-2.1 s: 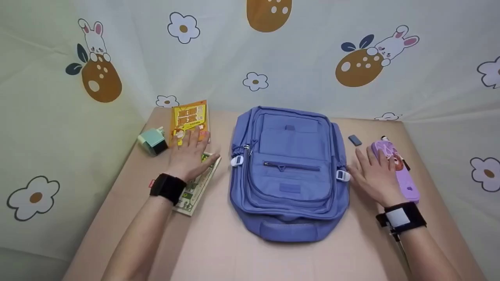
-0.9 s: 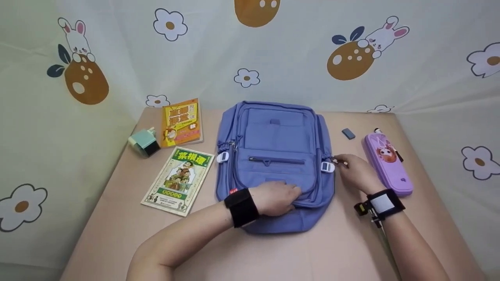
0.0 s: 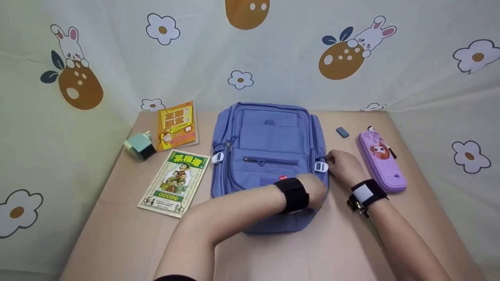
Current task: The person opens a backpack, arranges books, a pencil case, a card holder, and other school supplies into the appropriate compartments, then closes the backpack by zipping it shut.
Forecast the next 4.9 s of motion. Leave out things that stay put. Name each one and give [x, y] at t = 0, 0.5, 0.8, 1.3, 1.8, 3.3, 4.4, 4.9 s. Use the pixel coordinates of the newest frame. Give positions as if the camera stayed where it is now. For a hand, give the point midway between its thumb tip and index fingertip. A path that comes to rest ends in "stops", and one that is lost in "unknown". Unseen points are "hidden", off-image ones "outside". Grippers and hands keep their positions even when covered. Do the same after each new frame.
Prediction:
left hand: [312, 202] [307, 196] [306, 196] [297, 208] [274, 198] [246, 199] stops
right hand: [324, 163] [327, 173] [330, 185] [330, 187] [329, 191] [315, 216] [301, 209] [305, 205]

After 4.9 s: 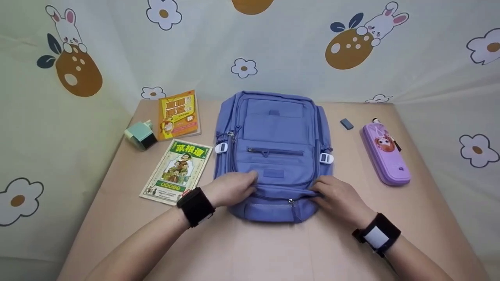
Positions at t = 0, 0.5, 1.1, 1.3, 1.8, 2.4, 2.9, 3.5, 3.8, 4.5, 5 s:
left hand: [252, 189] [286, 199] [281, 214] [275, 214] [261, 209] [255, 203] [252, 204] [227, 198] [222, 196] [221, 198] [209, 188]
right hand: [309, 197] [310, 196] [308, 196] [308, 197] [306, 197] [281, 198] [285, 200] [287, 197] [281, 199] [254, 196] [257, 195]

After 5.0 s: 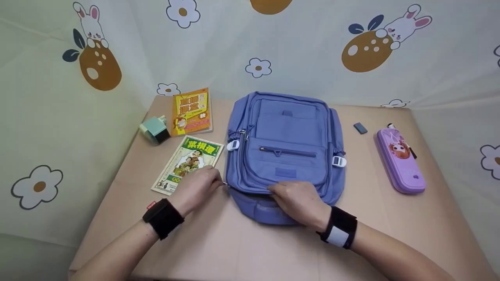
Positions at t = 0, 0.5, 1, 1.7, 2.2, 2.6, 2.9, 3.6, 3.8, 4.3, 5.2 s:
left hand: [219, 185] [216, 176] [216, 177] [220, 174] [220, 156] [221, 145] [222, 141] [255, 190] [256, 181] [251, 141] [235, 128]
right hand: [266, 195] [265, 197] [243, 199] [248, 193] [245, 193] [245, 193] [249, 192] [280, 196] [284, 189] [320, 160] [327, 140]

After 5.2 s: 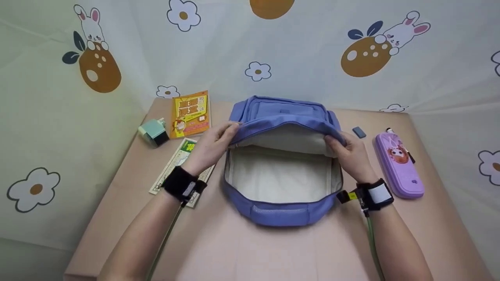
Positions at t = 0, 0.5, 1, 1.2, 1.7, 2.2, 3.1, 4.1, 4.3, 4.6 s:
green and cream book: [186, 170] [186, 170] [185, 171] [186, 171] [187, 171] [187, 169] [202, 199] [269, 174] [271, 171] [271, 167]
left hand: [235, 132] [181, 169] [177, 175] [177, 176] [175, 179] [165, 173] [180, 185] [251, 173] [253, 168] [253, 161]

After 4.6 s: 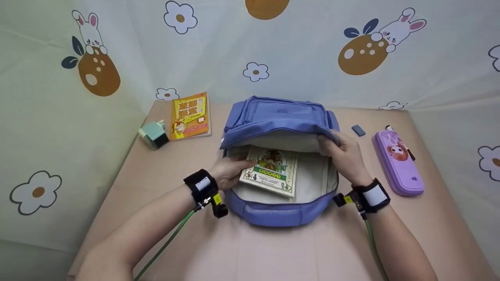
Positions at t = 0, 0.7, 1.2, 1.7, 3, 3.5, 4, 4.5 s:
orange and yellow book: [190, 116] [190, 116] [190, 116] [190, 116] [190, 115] [190, 116] [191, 119] [194, 127]
left hand: [252, 161] [251, 166] [248, 172] [235, 176] [194, 130] [200, 136] [200, 142] [200, 152]

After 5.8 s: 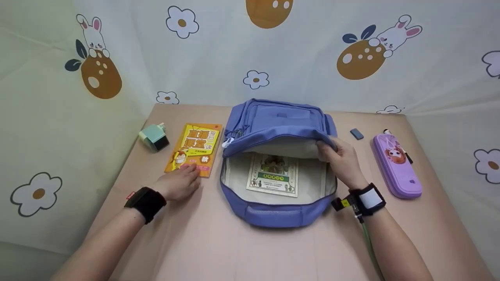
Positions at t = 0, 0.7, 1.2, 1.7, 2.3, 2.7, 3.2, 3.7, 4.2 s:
orange and yellow book: [195, 149] [195, 148] [196, 149] [196, 147] [188, 132] [196, 125] [258, 170] [266, 205] [261, 179]
left hand: [196, 177] [182, 166] [179, 163] [173, 160] [165, 143] [169, 139] [217, 172] [235, 203] [238, 183]

